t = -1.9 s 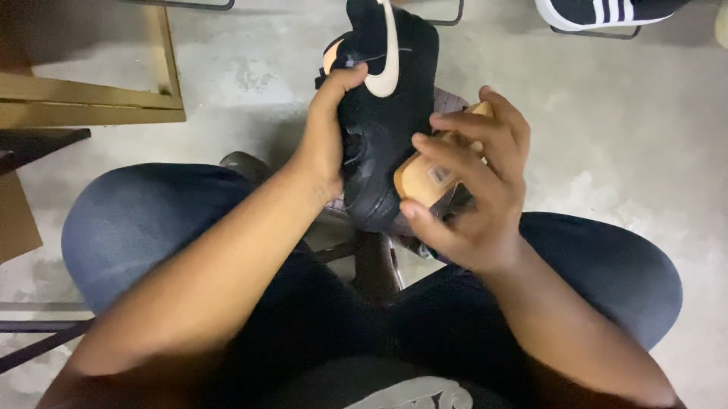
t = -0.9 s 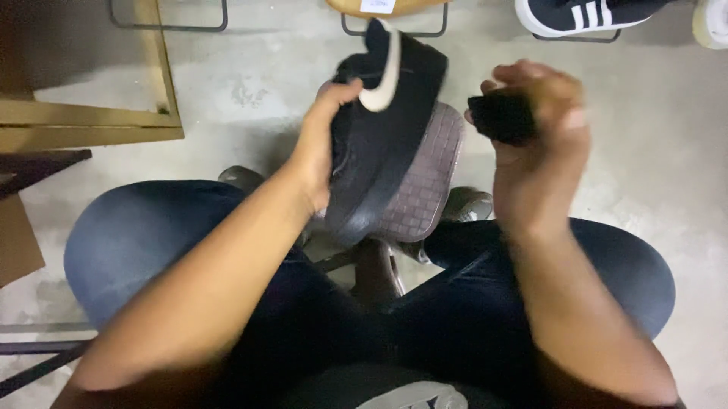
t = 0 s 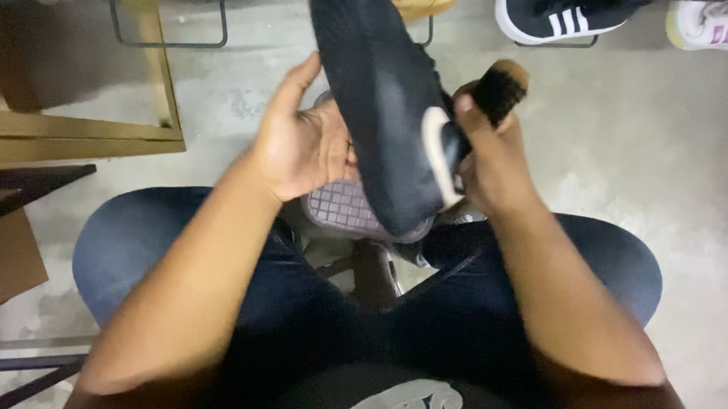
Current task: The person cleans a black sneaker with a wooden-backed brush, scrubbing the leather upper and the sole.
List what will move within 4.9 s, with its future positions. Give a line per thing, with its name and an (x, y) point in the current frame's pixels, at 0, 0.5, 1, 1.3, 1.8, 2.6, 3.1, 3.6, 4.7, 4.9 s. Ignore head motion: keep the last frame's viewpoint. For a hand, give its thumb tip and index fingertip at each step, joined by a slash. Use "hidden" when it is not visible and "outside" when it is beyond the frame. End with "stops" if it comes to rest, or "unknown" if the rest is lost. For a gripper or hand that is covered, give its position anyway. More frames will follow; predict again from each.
black sneaker with white swoosh: (387, 119) (365, 124) (381, 169) (374, 155) (370, 165) (371, 170) (376, 190) (372, 189) (394, 159) (398, 160)
wooden-backed shoe brush: (496, 95) (475, 112) (412, 160) (360, 206) (366, 179) (357, 205) (383, 164) (396, 149) (451, 109) (443, 118)
left hand: (313, 61)/(382, 114) (335, 82)/(379, 108) (353, 120)/(385, 154) (360, 128)/(388, 149) (366, 125)/(398, 158) (374, 160)/(388, 143) (371, 149)/(374, 138) (366, 134)/(387, 167) (376, 114)/(402, 132) (383, 101)/(382, 134)
right hand: (463, 101)/(466, 102) (488, 84)/(462, 96) (390, 195)/(399, 143) (348, 264)/(323, 208) (339, 218)/(335, 173) (332, 247)/(320, 207) (348, 212)/(349, 165) (357, 191)/(358, 145) (431, 100)/(421, 90) (425, 143)/(405, 136)

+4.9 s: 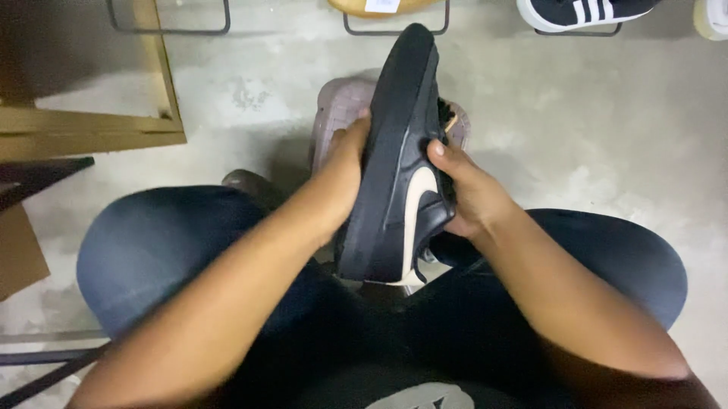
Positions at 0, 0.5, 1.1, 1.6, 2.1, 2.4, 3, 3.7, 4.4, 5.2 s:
black sneaker with white swoosh: (400, 165) (433, 156) (524, 125) (614, 82) (415, 164) (396, 175) (370, 194) (365, 203) (367, 194) (366, 178)
wooden-backed shoe brush: (448, 120) hidden hidden hidden (497, 113) (525, 103) (361, 205) (371, 181) (400, 130) (403, 120)
left hand: (385, 108)/(384, 136) (370, 159)/(374, 167) (442, 99)/(450, 120) (634, 101)/(562, 102) (393, 95)/(441, 134) (366, 107)/(422, 142) (371, 122)/(405, 170) (367, 126)/(414, 143) (367, 107)/(400, 170) (360, 102)/(404, 141)
right hand: (429, 148)/(407, 138) (476, 133)/(438, 134) (515, 124)/(475, 112) (548, 109)/(503, 91) (467, 125)/(483, 92) (619, 72)/(522, 72) (330, 287)/(318, 225) (341, 250)/(325, 194) (353, 183)/(357, 119) (356, 174)/(360, 109)

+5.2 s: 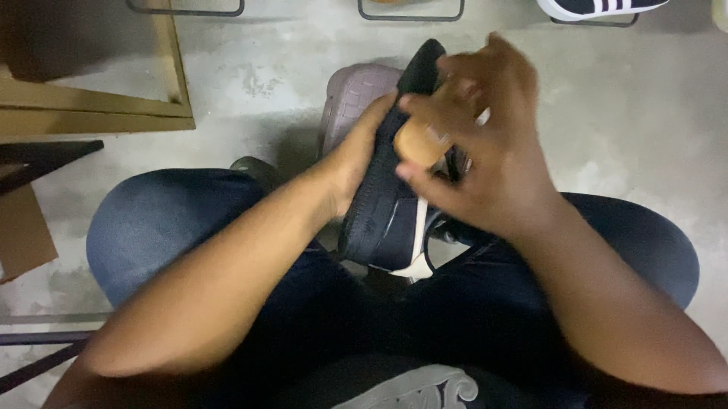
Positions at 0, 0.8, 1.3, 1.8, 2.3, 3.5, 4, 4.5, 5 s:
wooden-backed shoe brush: (446, 111) (444, 111) (427, 139) (411, 163) (407, 168) (417, 151) (417, 151) (421, 142) (431, 131)
left hand: (394, 94)/(435, 134) (395, 89)/(434, 141) (395, 94)/(433, 131) (399, 110)/(427, 103) (415, 142)/(424, 100) (409, 128)/(428, 107) (403, 109)/(436, 115) (393, 103)/(420, 113) (398, 107)/(427, 118)
right hand: (394, 165)/(404, 100) (393, 159)/(405, 101) (376, 199)/(380, 140) (366, 226)/(366, 178) (363, 238)/(360, 188) (374, 213)/(373, 158) (373, 212)/(374, 164) (379, 191)/(382, 146) (380, 192)/(382, 140)

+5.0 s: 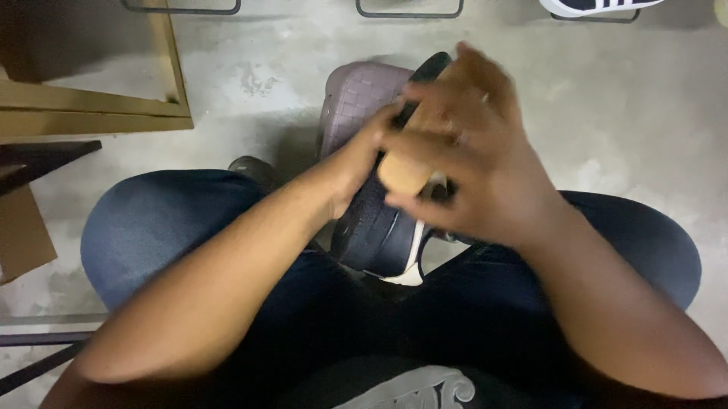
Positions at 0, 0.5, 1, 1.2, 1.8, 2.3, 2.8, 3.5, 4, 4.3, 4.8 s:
black sneaker with white swoosh: (389, 182) (391, 178) (388, 175) (389, 170) (391, 164) (386, 170) (387, 170) (392, 162) stops
wooden-backed shoe brush: (430, 131) (438, 114) (426, 123) (396, 179) (382, 194) (391, 173) (394, 171) (381, 195) (389, 186) (388, 183) (388, 171)
left hand: (397, 107)/(426, 117) (396, 95)/(435, 144) (392, 95)/(436, 130) (394, 100)/(420, 121) (388, 106)/(410, 101) (386, 98)/(427, 126) (383, 94)/(417, 116) (391, 90)/(411, 151) (385, 97)/(410, 117) (385, 92)/(424, 135) (389, 96)/(424, 142)
right hand: (380, 192)/(381, 140) (388, 174)/(388, 116) (383, 182)/(384, 130) (364, 246)/(352, 199) (355, 270)/(335, 217) (354, 247)/(341, 196) (356, 246)/(349, 195) (360, 272)/(336, 220) (358, 256)/(339, 208) (356, 251)/(340, 200) (352, 238)/(340, 185)

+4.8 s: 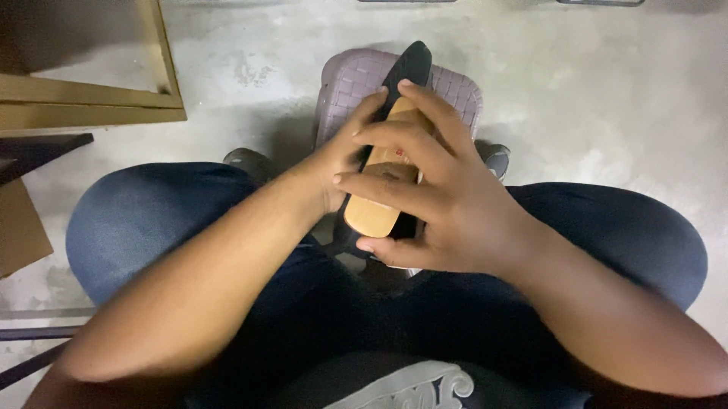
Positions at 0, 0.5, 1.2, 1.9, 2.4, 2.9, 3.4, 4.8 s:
black sneaker with white swoosh: (389, 157) (389, 161) (387, 151) (387, 131) (385, 147) (399, 150) (404, 144) (405, 172)
wooden-backed shoe brush: (389, 166) (404, 144) (411, 139) (448, 142) (422, 119) (421, 114) (437, 97) (396, 152)
left hand: (390, 86)/(426, 135) (385, 85)/(421, 132) (375, 74)/(417, 116) (338, 65)/(409, 90) (356, 65)/(439, 90) (371, 79)/(440, 108) (361, 90)/(418, 122) (417, 157)/(437, 127)
right hand: (351, 235)/(339, 181) (366, 199)/(359, 146) (372, 192)/(365, 136) (435, 181)/(441, 100) (415, 134)/(413, 78) (406, 129)/(406, 76) (423, 108)/(420, 64) (378, 193)/(353, 152)

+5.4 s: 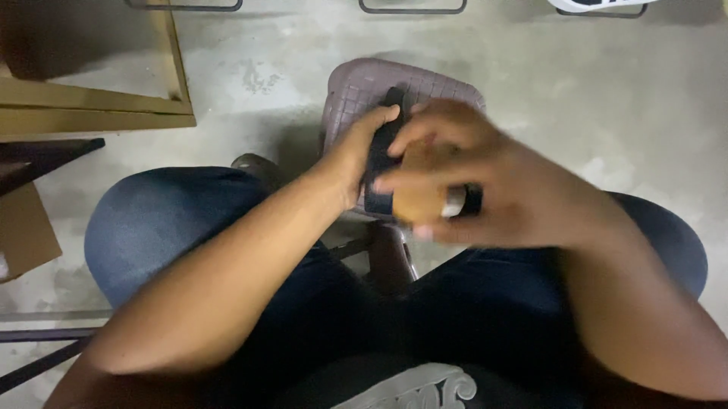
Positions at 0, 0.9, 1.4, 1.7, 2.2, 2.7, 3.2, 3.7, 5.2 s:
black sneaker with white swoosh: (396, 165) (401, 156) (395, 155) (404, 168) (409, 138) (441, 142) (448, 147) (422, 93) (431, 97)
wooden-backed shoe brush: (427, 182) (461, 140) (421, 161) (414, 132) (475, 77) (500, 52) (476, 70) (459, 109) (465, 87)
left hand: (396, 108)/(414, 138) (388, 102)/(407, 131) (391, 105)/(409, 132) (397, 105)/(418, 127) (370, 108)/(408, 124) (397, 123)/(382, 128) (451, 150)/(448, 135) (412, 83)/(404, 104) (404, 93)/(424, 100)
right hand: (419, 225)/(383, 181) (448, 182)/(424, 138) (407, 205)/(379, 159) (398, 164)/(373, 120) (463, 88)/(462, 41) (502, 65)/(489, 27) (474, 76)/(473, 31) (408, 160)/(426, 89) (400, 124)/(421, 74)

